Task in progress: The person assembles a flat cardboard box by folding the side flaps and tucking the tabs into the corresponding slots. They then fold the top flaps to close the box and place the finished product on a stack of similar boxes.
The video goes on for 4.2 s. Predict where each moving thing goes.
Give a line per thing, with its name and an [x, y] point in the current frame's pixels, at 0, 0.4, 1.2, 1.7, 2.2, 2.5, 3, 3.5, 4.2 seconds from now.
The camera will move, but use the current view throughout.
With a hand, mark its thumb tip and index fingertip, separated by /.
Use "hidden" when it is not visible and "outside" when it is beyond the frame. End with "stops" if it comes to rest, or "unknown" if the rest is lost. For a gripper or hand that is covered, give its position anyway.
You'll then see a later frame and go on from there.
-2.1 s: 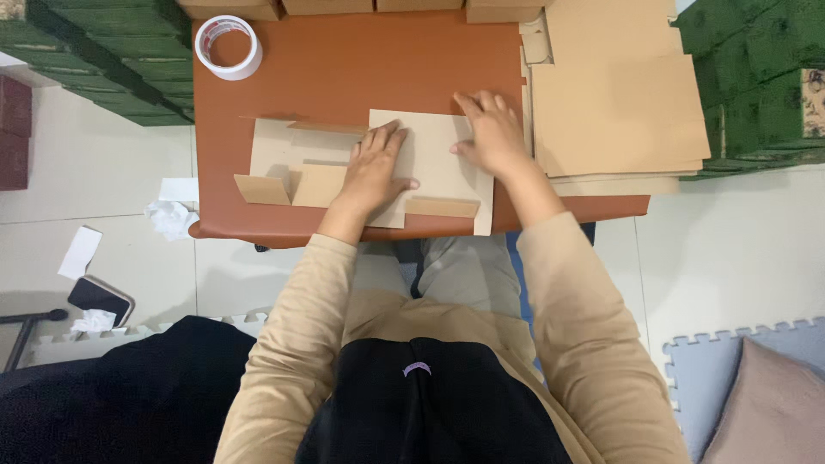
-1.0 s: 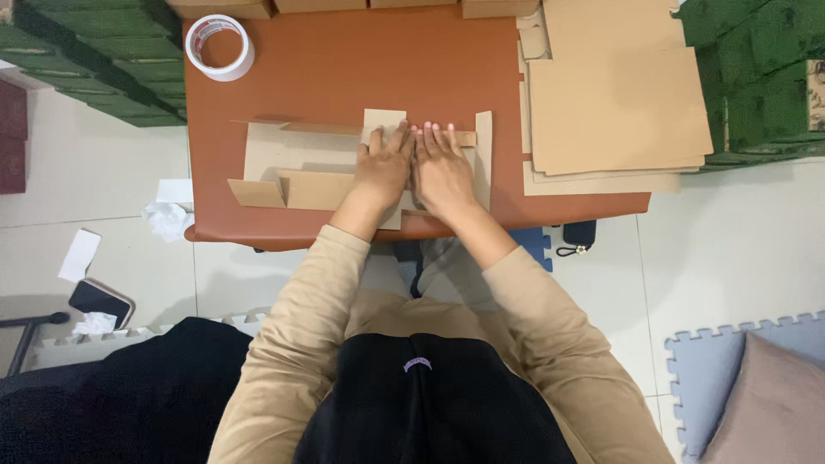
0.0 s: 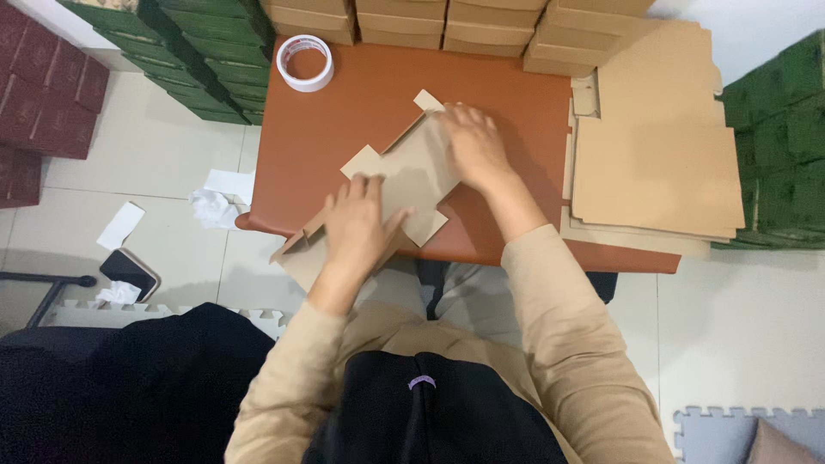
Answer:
brown cardboard box blank: [376, 196] [389, 189] [422, 194] [418, 184] stops
left hand: [407, 210]/[382, 179] [377, 234]/[387, 227] [405, 215]/[410, 188] [430, 207]/[420, 146] [428, 205]/[427, 147] [431, 204]/[429, 148] [432, 201]/[437, 154] [518, 227]/[528, 181] [517, 228]/[528, 175]
right hand: [456, 145]/[436, 118] [455, 144]/[449, 143] [457, 154]/[457, 138] [454, 159]/[448, 157] [428, 170]/[431, 151] [454, 176]/[462, 159] [538, 181]/[547, 145] [540, 179]/[539, 168] [533, 200]/[532, 179]

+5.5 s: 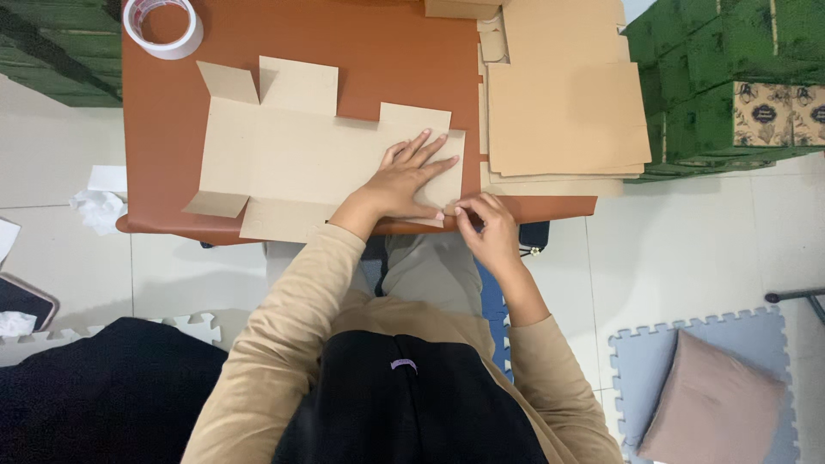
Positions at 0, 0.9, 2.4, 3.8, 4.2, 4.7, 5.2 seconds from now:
brown cardboard box blank: [329, 159] [329, 156] [327, 140] [340, 143] stops
left hand: [441, 223]/[453, 164] [444, 216]/[453, 165] [292, 249]/[300, 244] [323, 219]/[325, 216] [310, 218]/[315, 219] [308, 220]/[315, 219] [309, 222]/[316, 212]
right hand: [459, 209]/[456, 209] [464, 213]/[459, 197] [363, 259]/[361, 240] [340, 220]/[345, 232] [329, 228]/[333, 237] [326, 226]/[329, 238] [320, 219]/[324, 229]

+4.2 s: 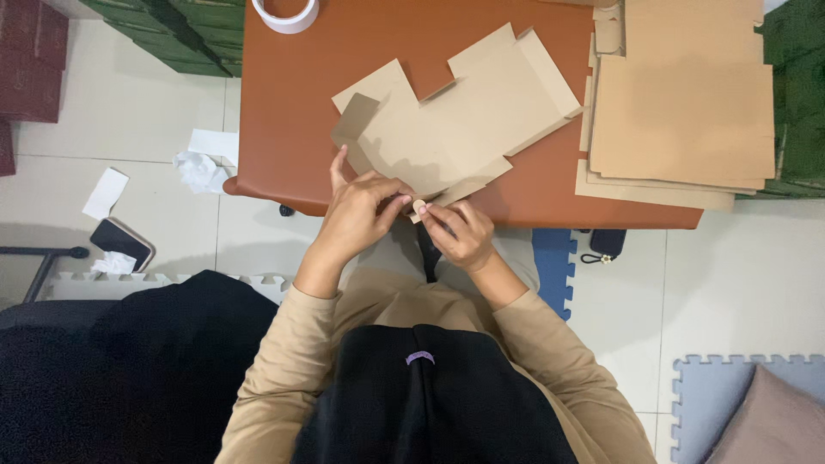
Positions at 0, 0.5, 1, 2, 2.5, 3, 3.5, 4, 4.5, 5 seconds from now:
brown cardboard box blank: [449, 126] [448, 130] [452, 126] [419, 119] [422, 114] [417, 116] [412, 122] [406, 132] [409, 120] [406, 123]
left hand: [408, 198]/[412, 200] [405, 200]/[411, 200] [406, 201]/[413, 193] [377, 214]/[375, 214] [435, 223]/[423, 212] [425, 220]/[429, 218] [451, 217]/[450, 223] [454, 213]/[451, 224] stops
right hand: [425, 210]/[427, 219] [422, 207]/[423, 220] [418, 200]/[420, 210] [460, 209]/[459, 216] [438, 225]/[440, 222] [455, 218]/[453, 216] [468, 208]/[459, 206] [470, 212]/[461, 208] [465, 214]/[460, 210] [463, 213]/[458, 215]

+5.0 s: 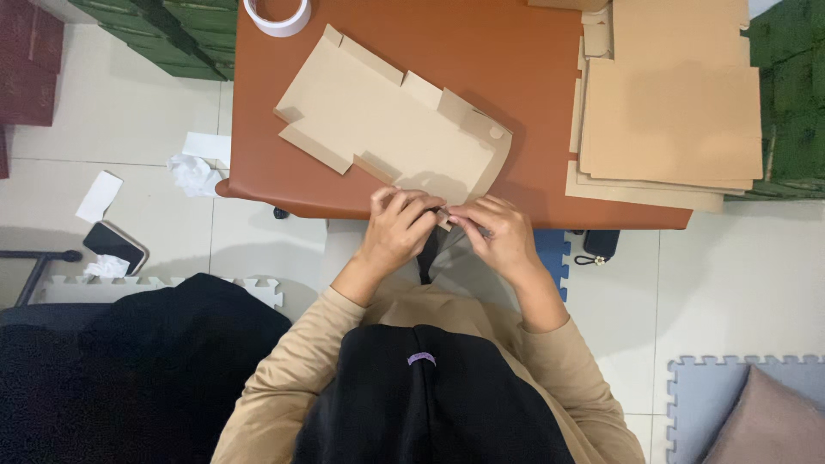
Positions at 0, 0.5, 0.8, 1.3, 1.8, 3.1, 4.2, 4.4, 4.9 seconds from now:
brown cardboard box blank: [396, 126] [395, 126] [391, 129] [387, 132] [388, 137] [365, 143] [408, 142] [408, 141] [392, 144]
left hand: [442, 211]/[436, 222] [439, 214]/[442, 206] [443, 212]/[439, 210] [447, 214]/[446, 210] [447, 211]/[442, 218] [356, 192]/[351, 193] [397, 195]/[395, 191] [395, 187]/[393, 184] [412, 187]/[409, 185]
right hand: [453, 215]/[448, 217] [444, 221]/[447, 214] [455, 223]/[456, 215] [459, 220]/[460, 215] [466, 209]/[467, 210] [426, 206]/[420, 205] [413, 202]/[414, 199] [419, 195]/[412, 197] [416, 201]/[422, 207]

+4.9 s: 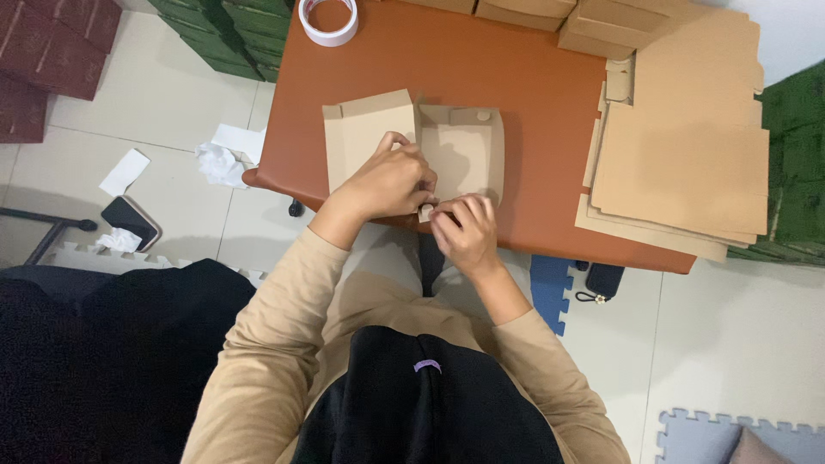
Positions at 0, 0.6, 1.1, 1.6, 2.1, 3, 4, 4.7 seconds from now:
brown cardboard box blank: [416, 155] [413, 158] [413, 159] [414, 155] [418, 154] [434, 147] [440, 145] [443, 145]
left hand: [429, 198]/[427, 196] [424, 202]/[421, 199] [429, 204]/[428, 200] [421, 213]/[432, 197] [415, 209]/[419, 199] [406, 183]/[408, 178] [441, 232]/[457, 225] [422, 223]/[437, 219]
right hand: [432, 211]/[436, 217] [433, 208]/[435, 220] [434, 207]/[436, 220] [443, 211]/[441, 206] [428, 195]/[425, 199] [487, 174]/[500, 150] [487, 181]/[480, 176] [464, 193]/[468, 187]

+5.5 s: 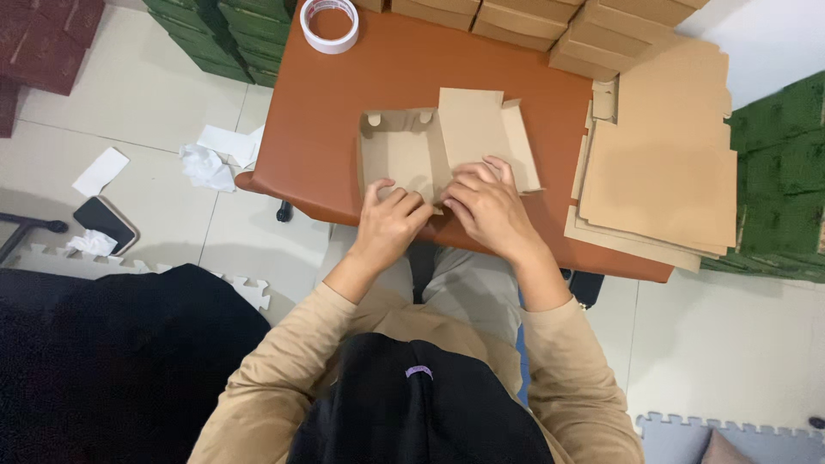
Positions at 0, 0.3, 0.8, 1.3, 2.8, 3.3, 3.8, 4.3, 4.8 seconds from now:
left hand: [425, 209]/[423, 215] [429, 213]/[422, 225] [426, 217]/[420, 228] [426, 217]/[419, 230] [428, 218]/[417, 231] [431, 218]/[421, 232] [432, 219]/[419, 238] [426, 219]/[420, 233] [428, 225]/[426, 229]
right hand: [446, 204]/[448, 203] [438, 206]/[436, 208] [439, 209]/[433, 213] [440, 206]/[431, 213] [437, 206]/[440, 209] [438, 208]/[440, 213] stops

